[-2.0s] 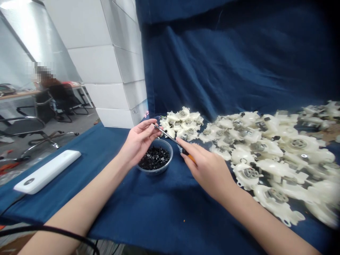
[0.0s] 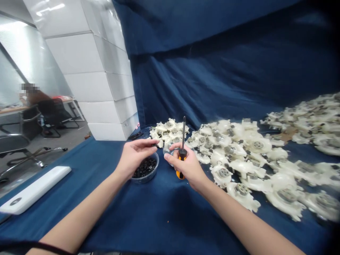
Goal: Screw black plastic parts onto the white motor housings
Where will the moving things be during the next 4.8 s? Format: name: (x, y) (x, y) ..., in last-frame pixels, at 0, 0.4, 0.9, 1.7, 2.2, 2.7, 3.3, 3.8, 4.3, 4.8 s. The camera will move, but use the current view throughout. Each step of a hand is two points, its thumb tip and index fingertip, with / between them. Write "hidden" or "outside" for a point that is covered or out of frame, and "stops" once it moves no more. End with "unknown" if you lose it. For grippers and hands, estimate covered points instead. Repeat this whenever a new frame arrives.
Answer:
orange and black screwdriver: (182, 150) (198, 145) (208, 138) (212, 147) (209, 170) (206, 174) (207, 174) (202, 184) (201, 186) (199, 185)
small black plastic part with screw: (158, 145) (178, 141) (197, 134) (196, 147) (193, 169) (192, 171) (191, 175) (187, 180) (184, 181) (184, 181)
white motor housing: hidden hidden (176, 139) (178, 161) (180, 178) (181, 179) (183, 184) (180, 191) (180, 192) (180, 195)
left hand: (157, 147)/(154, 139) (177, 142)/(176, 134) (174, 141)/(169, 140) (174, 152)/(184, 151) (177, 172)/(185, 165) (176, 169)/(184, 166) (185, 179)/(186, 174) (184, 184)/(185, 176) (185, 180)/(185, 181) (187, 182)/(188, 185)
right hand: (166, 155)/(170, 151) (184, 139)/(180, 139) (201, 129)/(197, 132) (199, 143)/(195, 144) (196, 171)/(194, 169) (193, 173)/(191, 171) (191, 178)/(191, 170) (190, 185)/(184, 176) (188, 186)/(182, 176) (187, 186)/(182, 178)

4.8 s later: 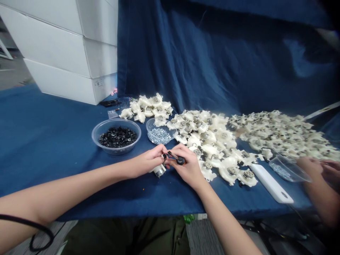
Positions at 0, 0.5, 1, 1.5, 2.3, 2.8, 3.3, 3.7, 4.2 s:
orange and black screwdriver: (178, 160) (186, 163) (193, 197) (193, 192) (188, 195) stops
right hand: (167, 161)/(164, 153) (183, 170)/(183, 160) (195, 207)/(193, 184) (194, 202)/(191, 181) (186, 204)/(192, 199) (188, 205)/(192, 198) (189, 208)/(194, 201) (192, 204)/(193, 196) (192, 204)/(191, 195)

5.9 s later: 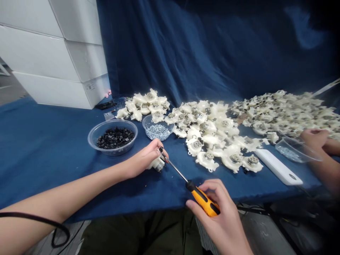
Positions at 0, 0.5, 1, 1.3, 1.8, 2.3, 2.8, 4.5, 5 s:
orange and black screwdriver: (190, 185) (190, 184) (190, 183) (191, 180) (191, 180) (192, 184) (211, 195) (262, 139) (264, 127)
white motor housing: (158, 163) (158, 163) (158, 163) (158, 163) (158, 163) (159, 163) (162, 161) (223, 134) (241, 126)
left hand: (164, 150)/(162, 152) (164, 150)/(162, 153) (164, 149)/(163, 153) (164, 149)/(163, 153) (163, 149)/(163, 153) (164, 150)/(165, 155) (169, 160)/(170, 154) unknown
right hand: (193, 196)/(198, 189) (194, 193)/(194, 183) (192, 192)/(190, 189) (197, 193)/(194, 182) (196, 194)/(194, 181) (200, 182)/(188, 193) (211, 202)/(205, 208) (238, 135)/(235, 133) (255, 126)/(258, 128)

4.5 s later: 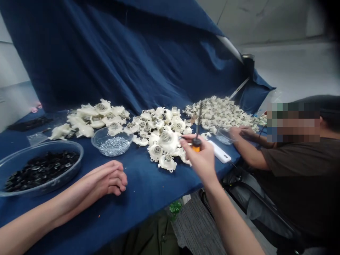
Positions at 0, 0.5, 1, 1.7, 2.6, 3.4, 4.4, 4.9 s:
orange and black screwdriver: (197, 140) (204, 127) (204, 127) (205, 136) (119, 128) (109, 145) (121, 132) (124, 137)
white motor housing: (172, 141) (191, 129) (191, 133) (191, 133) hidden hidden hidden hidden
small black plastic part: hidden hidden hidden hidden hidden (47, 170) (61, 152) (84, 145)
small silver screw: hidden hidden hidden hidden hidden hidden (109, 142) (101, 142)
right hand: (181, 140)/(181, 138) (199, 127)/(202, 129) (199, 129)/(201, 132) (200, 130)/(203, 134) (111, 132)/(119, 137) (114, 161)/(114, 155) (110, 142)/(112, 142) (101, 142)/(102, 140)

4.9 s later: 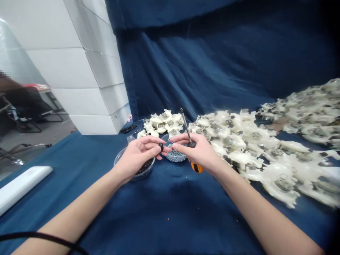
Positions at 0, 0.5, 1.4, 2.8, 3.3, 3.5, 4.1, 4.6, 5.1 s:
orange and black screwdriver: (191, 142) (187, 153) (185, 158) (179, 157) (183, 157) (184, 158) (182, 159) (179, 160) (179, 159)
small black plastic part: (161, 147) (156, 151) (160, 155) (162, 156) (159, 152) stops
small silver screw: (172, 145) (163, 152) (161, 154) hidden (162, 152) stops
left hand: (163, 147)/(163, 144) (156, 153)/(157, 145) (160, 157)/(160, 151) (162, 160)/(163, 155) (160, 156)/(158, 148) (161, 157)/(159, 150) (159, 154)/(160, 151) (161, 157)/(161, 150) (161, 158)/(160, 151)
right hand: (173, 145)/(171, 142) (164, 155)/(165, 152) (163, 159)/(162, 154) (165, 150)/(166, 166) (163, 154)/(165, 154) (164, 155)/(164, 152) (166, 156)/(163, 153) (165, 157)/(164, 159) (165, 156)/(163, 158)

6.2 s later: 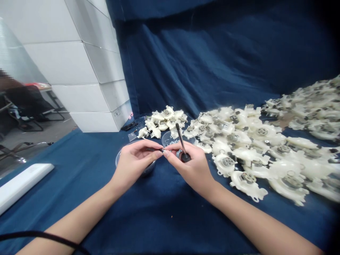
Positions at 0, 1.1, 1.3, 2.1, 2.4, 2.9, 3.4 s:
orange and black screwdriver: (185, 155) (187, 156) (186, 156) (164, 147) (164, 147) (168, 152) (168, 152)
small black plastic part: (162, 151) (162, 150) (162, 151) (139, 130) (139, 130) (138, 129) (136, 129)
small silver screw: (164, 150) (164, 150) (164, 151) (142, 131) (142, 132) (140, 131) (139, 131)
left hand: (162, 154)/(161, 148) (163, 153)/(161, 147) (164, 155)/(161, 148) (135, 128)/(136, 126) (137, 128)/(137, 126) (137, 129)/(135, 124) (134, 128)/(134, 124)
right hand: (166, 153)/(165, 152) (168, 153)/(166, 149) (168, 153)/(165, 151) (167, 154)/(161, 140) (166, 155)/(161, 140) (168, 158)/(170, 152) (165, 157)/(166, 143)

